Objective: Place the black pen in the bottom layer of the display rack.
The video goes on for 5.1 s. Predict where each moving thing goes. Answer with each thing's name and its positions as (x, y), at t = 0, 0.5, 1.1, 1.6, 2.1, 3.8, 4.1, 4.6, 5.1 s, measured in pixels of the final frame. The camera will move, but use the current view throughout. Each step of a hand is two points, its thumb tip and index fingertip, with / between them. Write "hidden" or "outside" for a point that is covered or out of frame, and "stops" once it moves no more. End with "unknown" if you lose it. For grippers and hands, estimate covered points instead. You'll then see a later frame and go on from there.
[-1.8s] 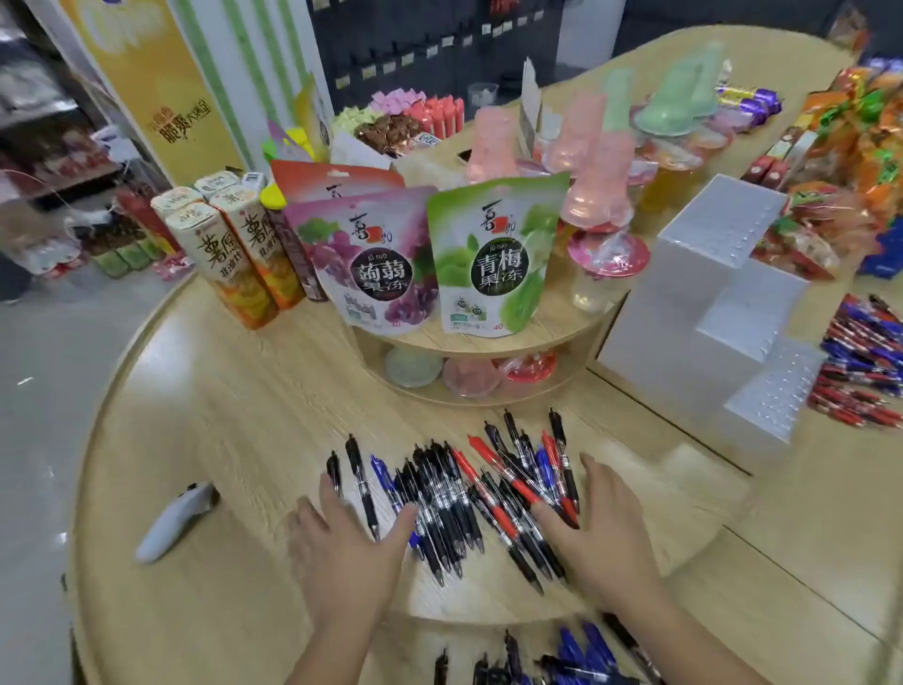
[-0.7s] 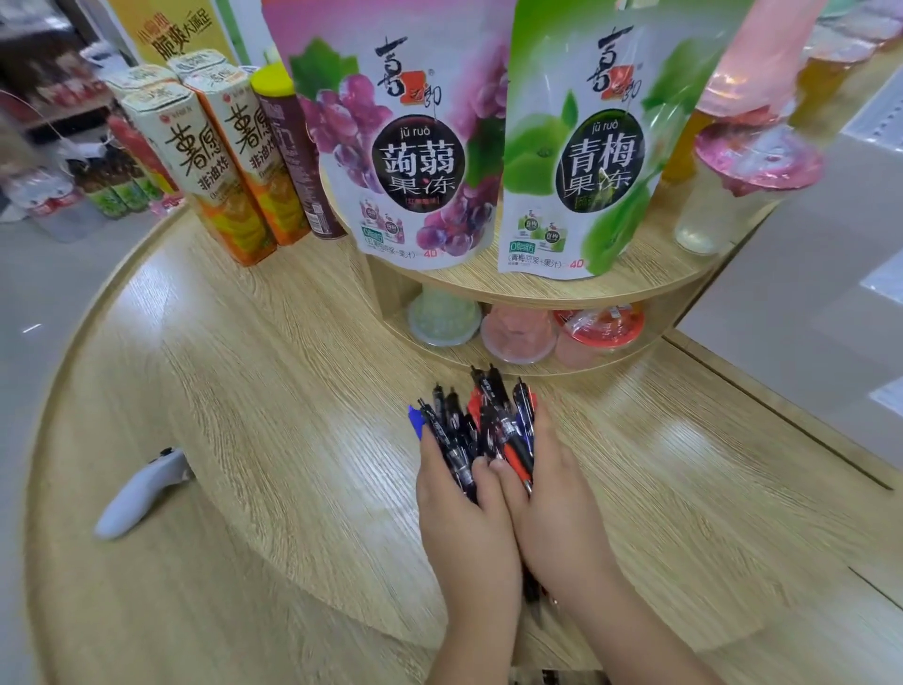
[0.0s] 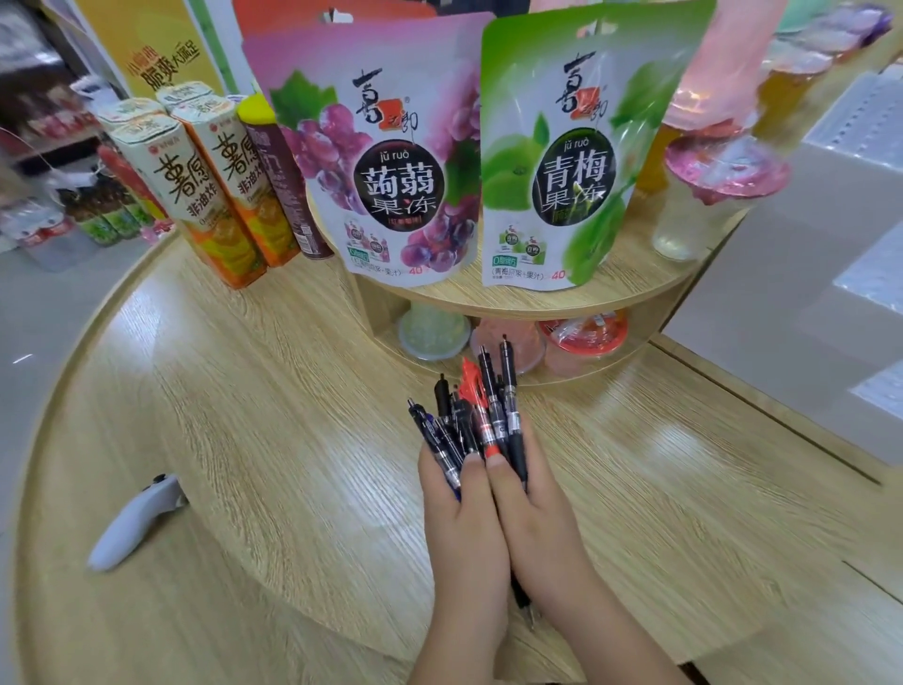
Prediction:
bunch of black, red and blue pens: (473, 417) (493, 419) outside hidden outside outside stops
left hand: (475, 452)/(463, 412) (486, 458)/(483, 416) outside unknown
right hand: (493, 455)/(483, 409) (512, 461)/(503, 413) outside unknown

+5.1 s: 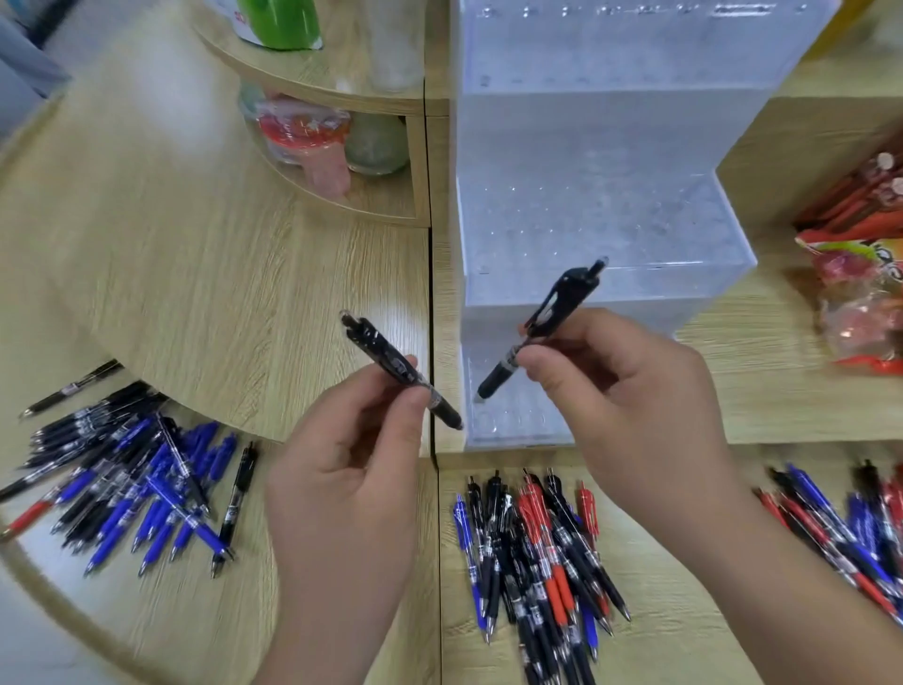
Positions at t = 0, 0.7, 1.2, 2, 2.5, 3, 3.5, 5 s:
black click pen: (540, 328) (501, 389) (489, 400) stops
black click pen: (402, 371) (418, 329) (461, 320) (472, 322) (492, 321) (497, 362) (490, 371) (490, 371)
left hand: (434, 388)/(435, 371) (439, 357)/(450, 325) (464, 351)/(489, 315) (469, 350)/(488, 314) (489, 354)/(484, 286) (476, 466)/(474, 424) (451, 482)/(455, 462) (428, 403)/(429, 382)
right hand: (522, 354)/(518, 344) (491, 401)/(504, 400) (484, 422)/(478, 416) (486, 423)/(492, 421) (488, 349)/(481, 326) (512, 371)/(496, 362) (558, 417)/(538, 397) (545, 362)/(549, 321)

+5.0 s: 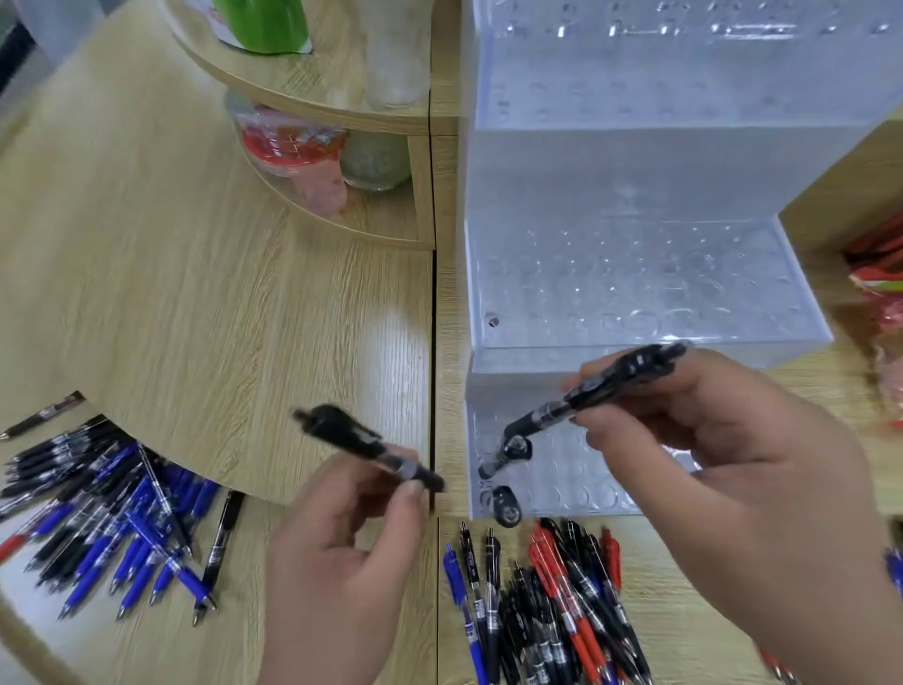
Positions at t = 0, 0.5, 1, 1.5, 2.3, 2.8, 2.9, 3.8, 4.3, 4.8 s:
black click pen: (593, 391) (506, 412) (496, 426) stops
black click pen: (370, 448) (414, 377) (415, 367) (535, 345) (507, 392) (485, 387) (482, 386) (489, 387) (499, 388) (499, 388)
left hand: (425, 493)/(427, 467) (442, 429)/(453, 410) (441, 422)/(458, 392) (451, 416)/(466, 399) (471, 459)/(473, 431) (470, 461)/(472, 432) (469, 460)/(472, 429) (472, 460)/(471, 433) (447, 508)/(460, 476) (487, 597)/(477, 588)
right hand: (572, 475)/(580, 428) (512, 432)/(494, 402) (528, 421)/(491, 400) (532, 386)/(522, 340) (511, 412)/(504, 373) (510, 391)/(486, 386) (505, 386)/(486, 391) (510, 394)/(503, 396) (618, 473)/(595, 430) (494, 624)/(503, 582)

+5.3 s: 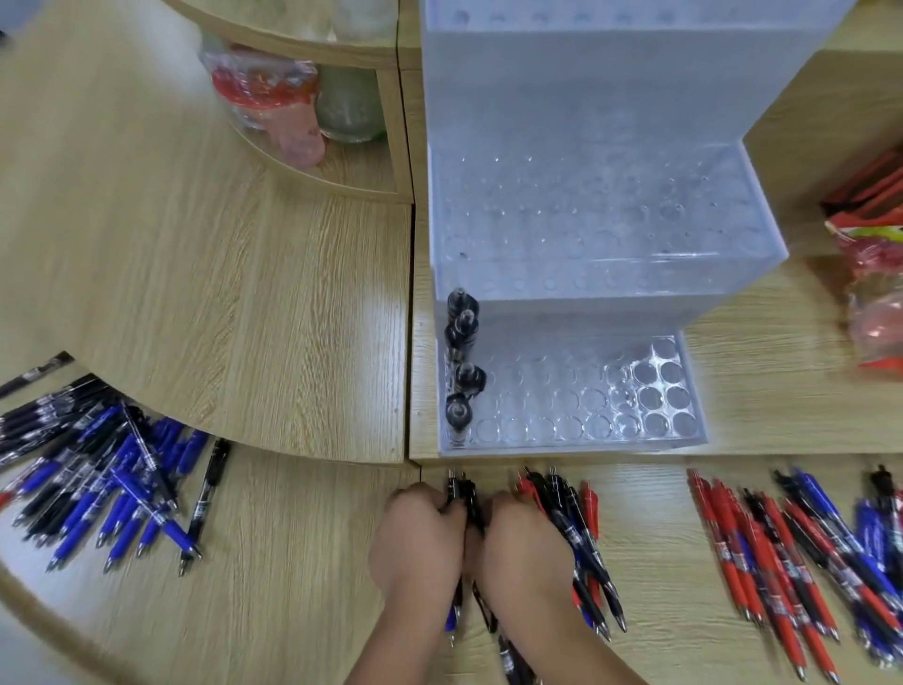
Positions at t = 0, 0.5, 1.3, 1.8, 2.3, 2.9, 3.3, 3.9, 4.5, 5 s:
black click pen: hidden (650, 469) (500, 295) stops
black click pen: (454, 497) (467, 545) (412, 407) (487, 423) (573, 442) (504, 340) (500, 354) (493, 333) stops
black click pen: hidden hidden hidden hidden hidden hidden hidden hidden (505, 634) (497, 614)
left hand: (455, 497)/(448, 519) (466, 550)/(454, 531) (420, 406)/(416, 372) unknown
right hand: (467, 510)/(482, 514) (596, 522)/(621, 481) (497, 318)/(485, 314) unknown

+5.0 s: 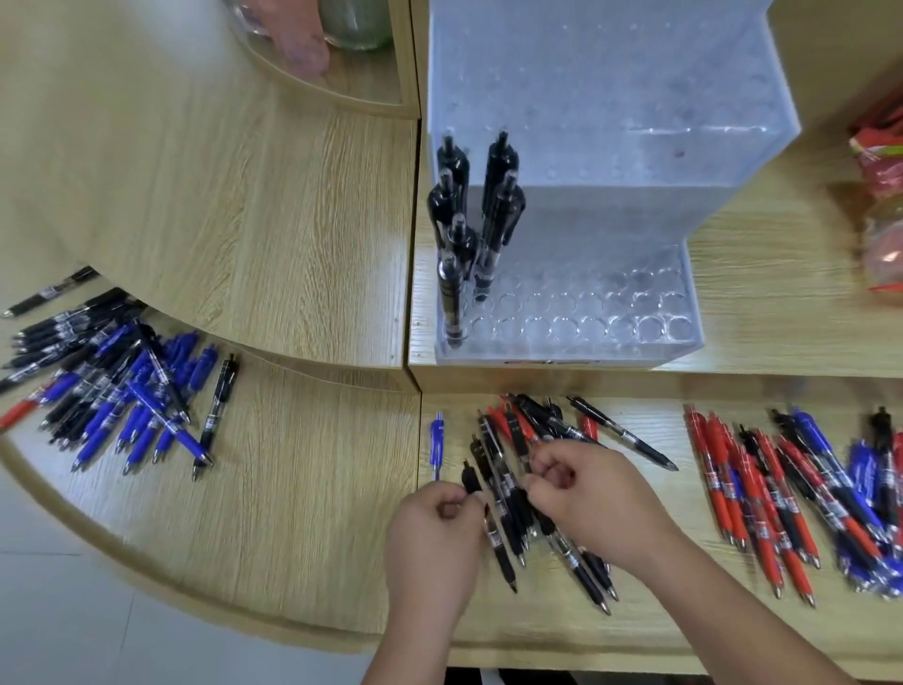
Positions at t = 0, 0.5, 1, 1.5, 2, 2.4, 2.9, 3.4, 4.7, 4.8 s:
black click pen: (525, 459) (611, 237) (493, 271) (486, 265) (490, 231) stops
black click pen: (490, 525) (436, 301) (444, 277) (488, 301) (481, 299) (491, 291) stops
black click pen: hidden hidden hidden hidden hidden hidden hidden hidden (588, 169) (561, 181)
left hand: (480, 490)/(478, 516) (452, 295)/(447, 271) (460, 284)/(470, 243) (497, 299)/(501, 302) (502, 300)/(500, 305) (493, 318)/(499, 305) (446, 366)/(440, 324) (477, 460)/(465, 450) (568, 306)/(597, 278) (573, 302)/(608, 277)
right hand: (523, 480)/(539, 488) (570, 289)/(570, 282) (491, 285)/(494, 285) (506, 275)/(488, 284) (504, 209)/(496, 181) (492, 289)/(497, 270) (476, 289)/(490, 274) (521, 471)/(521, 460) (572, 204)/(576, 186) (553, 211)/(553, 193)

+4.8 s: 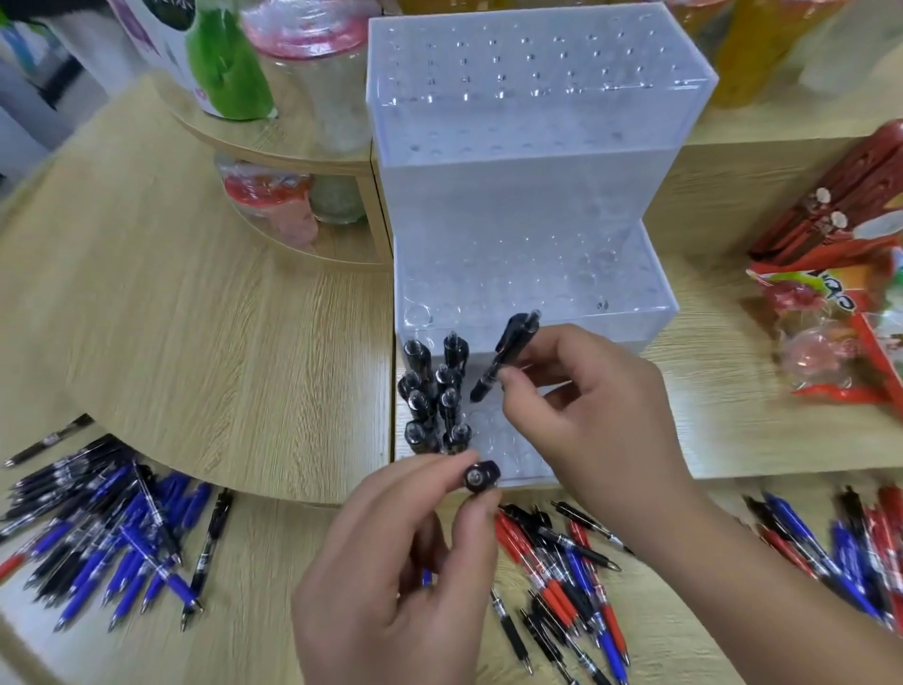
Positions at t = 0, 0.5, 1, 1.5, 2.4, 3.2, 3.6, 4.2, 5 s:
black click pen: (504, 356) (475, 362) (472, 353) stops
black click pen: (481, 477) (487, 457) (492, 439) (535, 363) (475, 389) (482, 383) stops
black click pen: hidden hidden hidden hidden hidden (544, 640) (554, 634) (533, 397) (482, 402)
black click pen: (509, 627) (509, 627) (509, 627) (509, 627) (509, 627) (509, 627) (486, 573) (479, 478) (526, 484)
left hand: (511, 487)/(533, 471) (517, 470)/(518, 426) (530, 459)/(529, 425) (482, 422)/(472, 379) (463, 430)/(453, 395) (501, 566)/(482, 578) (482, 584)/(479, 592) (481, 472)/(481, 487) (494, 463)/(488, 459)
right hand: (502, 376)/(499, 363) (474, 368)/(477, 361) (523, 415)/(505, 410) (521, 382)/(527, 375) (474, 404)/(476, 395) outside/(578, 680) (543, 672)/(565, 658) (519, 416)/(526, 409) (484, 418)/(493, 423)

